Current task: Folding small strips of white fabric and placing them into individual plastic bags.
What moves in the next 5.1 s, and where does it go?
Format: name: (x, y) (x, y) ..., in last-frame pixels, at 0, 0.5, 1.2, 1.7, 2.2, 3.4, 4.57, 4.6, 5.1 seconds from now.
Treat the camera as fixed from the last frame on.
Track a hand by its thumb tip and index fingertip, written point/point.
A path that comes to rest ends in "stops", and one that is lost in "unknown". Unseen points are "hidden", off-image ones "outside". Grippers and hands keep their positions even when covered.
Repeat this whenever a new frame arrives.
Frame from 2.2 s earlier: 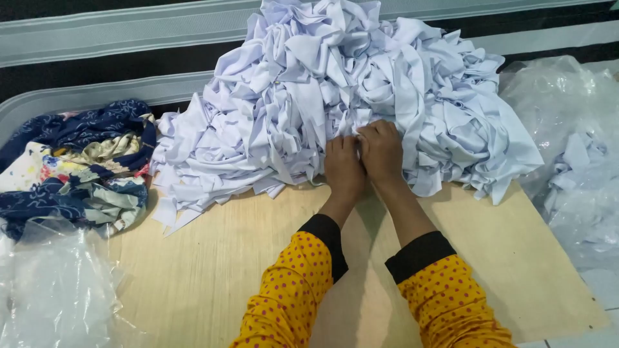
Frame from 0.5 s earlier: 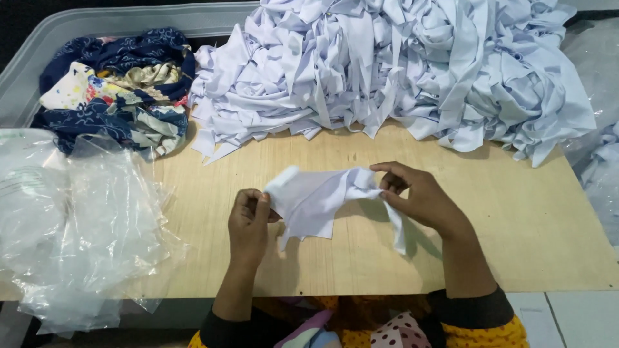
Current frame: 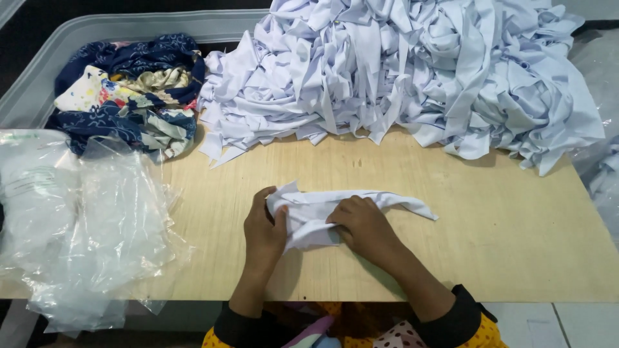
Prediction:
tapered white fabric piece: (311, 218) (333, 208) (351, 189) (370, 207) stops
long white fabric strip: (397, 202) (439, 181) (475, 177) (475, 177) (444, 163) (427, 172) (393, 182) (393, 182) (414, 189)
left hand: (283, 209)/(273, 189) (267, 210)/(275, 202) (294, 185)/(289, 155) (337, 209)/(326, 181) (386, 187)/(382, 165) (389, 159)/(396, 155) (300, 181)/(295, 175) (300, 182)/(296, 176) (291, 174)/(291, 179)
right hand: (336, 227)/(332, 225) (457, 184)/(457, 165) (416, 180)/(415, 179) (373, 206)/(371, 183) (448, 174)/(449, 172) (396, 206)/(393, 193) (465, 213)/(470, 200) (467, 211)/(470, 206) (516, 176)/(524, 180)

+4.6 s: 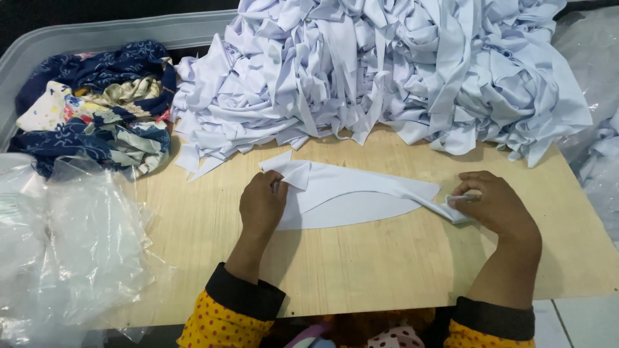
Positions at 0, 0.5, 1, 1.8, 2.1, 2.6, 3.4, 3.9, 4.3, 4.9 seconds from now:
long white fabric strip: (372, 184) (394, 190) (396, 187) (395, 184) (400, 184) (402, 178) (363, 182) (333, 179) (329, 180) (325, 182)
left hand: (284, 186)/(280, 180) (273, 179)/(274, 184) (288, 190)/(286, 165) (295, 175)/(285, 162) (281, 168)/(278, 165) (311, 194)/(300, 166) (294, 173)/(299, 170) (297, 184)/(299, 175) (293, 189)/(285, 174) (280, 187)/(272, 173)
right hand: (453, 206)/(457, 202) (501, 169)/(509, 172) (515, 170)/(528, 162) (500, 168)/(505, 164) (522, 169)/(519, 160) (497, 170)/(502, 159) (396, 163)/(397, 155) (381, 175)/(385, 168) (378, 185)/(376, 173) (377, 167)/(377, 158)

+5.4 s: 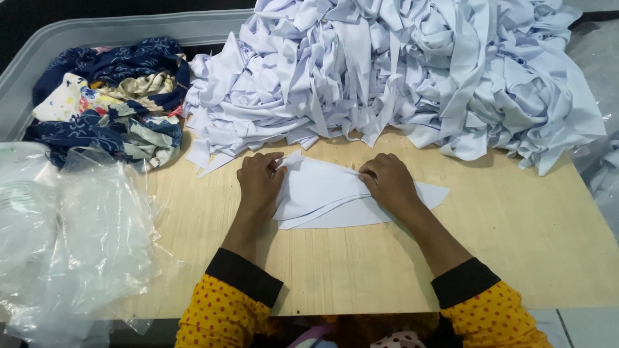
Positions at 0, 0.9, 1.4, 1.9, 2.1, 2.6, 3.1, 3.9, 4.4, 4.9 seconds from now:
tapered white fabric piece: (352, 212) (348, 211) (357, 200) (357, 201) (356, 201) (353, 198) (350, 189) (352, 183) (351, 183) (365, 184)
long white fabric strip: (325, 185) (327, 192) (340, 185) (340, 186) (342, 186) (338, 188) (337, 184) (340, 182) (339, 182) (351, 183)
left hand: (285, 172)/(282, 158) (287, 185)/(287, 169) (307, 183)/(311, 170) (301, 193)/(304, 192) (309, 205)/(314, 194) (310, 206)/(314, 204) (309, 186)/(313, 186) (300, 182)/(299, 164) (296, 180)/(304, 165) (352, 214)/(350, 185)
right hand: (363, 175)/(363, 172) (364, 184)/(362, 175) (383, 176)/(374, 163) (392, 175)/(382, 178) (390, 180)/(384, 180) (370, 216)/(373, 206) (359, 203)/(364, 193) (384, 177)/(381, 177) (381, 180)/(380, 176) (412, 173)/(409, 166)

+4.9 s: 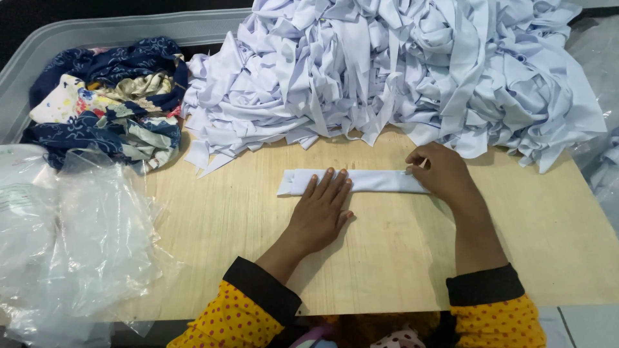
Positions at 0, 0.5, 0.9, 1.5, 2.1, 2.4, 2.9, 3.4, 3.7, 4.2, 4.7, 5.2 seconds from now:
tapered white fabric piece: (366, 181) (365, 180) (364, 179) (367, 177) (342, 175) (305, 178) (299, 180) (316, 178) (326, 179) stops
long white fabric strip: (352, 180) (356, 179) (356, 178) (361, 178) (334, 178) (305, 178) (299, 180) (316, 178) (326, 179) stops
left hand: (353, 211)/(350, 182) (353, 211)/(354, 184) (359, 215)/(355, 185) (371, 220)/(359, 183) (369, 220)/(355, 185) (364, 220)/(353, 188) (366, 220)/(350, 192) (349, 209)/(347, 194) (307, 183)/(311, 179) (297, 181)/(301, 177) (295, 174)/(301, 169) (293, 178)/(296, 174)
right hand: (413, 170)/(410, 163) (422, 180)/(420, 173) (423, 179)/(425, 174) (426, 169)/(417, 163) (349, 156)/(344, 149) (313, 169)/(310, 161) (307, 177)/(303, 162) (352, 190)/(348, 176) (349, 192)/(348, 178) (350, 188)/(350, 178) (349, 188)/(346, 171) (348, 187)/(346, 174)

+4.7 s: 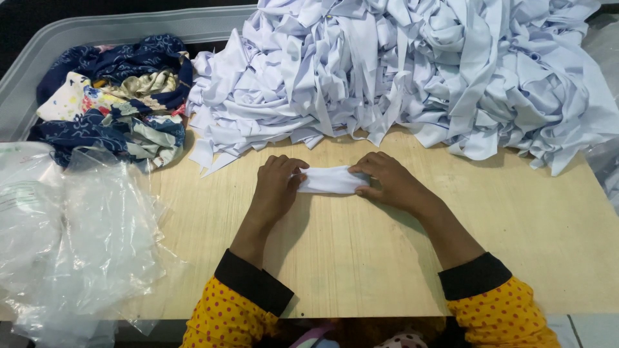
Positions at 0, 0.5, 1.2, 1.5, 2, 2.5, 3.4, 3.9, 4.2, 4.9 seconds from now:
tapered white fabric piece: (330, 181) (328, 181) (334, 187) (341, 177) (343, 178) (340, 180) (339, 172) (336, 183) (336, 179) (338, 193)
long white fabric strip: (330, 181) (328, 181) (334, 187) (341, 177) (343, 178) (340, 180) (339, 172) (336, 183) (336, 179) (338, 193)
left hand: (301, 175)/(307, 170) (299, 179)/(302, 175) (308, 196)/(320, 198) (309, 200)/(318, 199) (317, 204)/(321, 200) (322, 211)/(321, 201) (323, 193)/(328, 184) (327, 181)/(328, 172) (335, 193)/(331, 185) (331, 180)/(329, 176)
right hand: (355, 189)/(352, 172) (354, 189)/(352, 175) (358, 176)/(354, 170) (317, 222)/(323, 211) (339, 201)/(340, 202) (345, 197)/(348, 201) (323, 216)/(328, 196) (337, 197)/(331, 177) (341, 189)/(339, 179) (343, 186)/(341, 182)

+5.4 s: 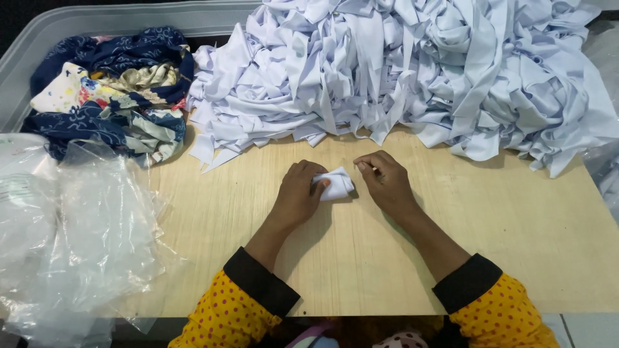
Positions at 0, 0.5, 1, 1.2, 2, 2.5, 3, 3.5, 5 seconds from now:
tapered white fabric piece: (335, 185) (330, 172) (330, 175) (330, 174) (329, 175) (328, 178) (342, 174) (347, 172) (332, 182)
long white fabric strip: (335, 185) (330, 172) (330, 175) (330, 174) (329, 175) (328, 178) (342, 174) (347, 172) (332, 182)
left hand: (327, 180)/(326, 173) (320, 168)/(320, 165) (323, 168)/(324, 161) (322, 168)/(325, 159) (318, 167)/(322, 159) (321, 170)/(323, 163) (319, 165)/(323, 162) (346, 182)/(337, 178) (316, 188)/(329, 186)
right hand: (361, 163)/(355, 162) (339, 183)/(341, 166) (342, 177)/(342, 165) (339, 181)/(338, 164) (333, 187)/(339, 175) (338, 181)/(339, 176) (354, 171)/(354, 164) (357, 168)/(358, 163) (343, 192)/(344, 187)

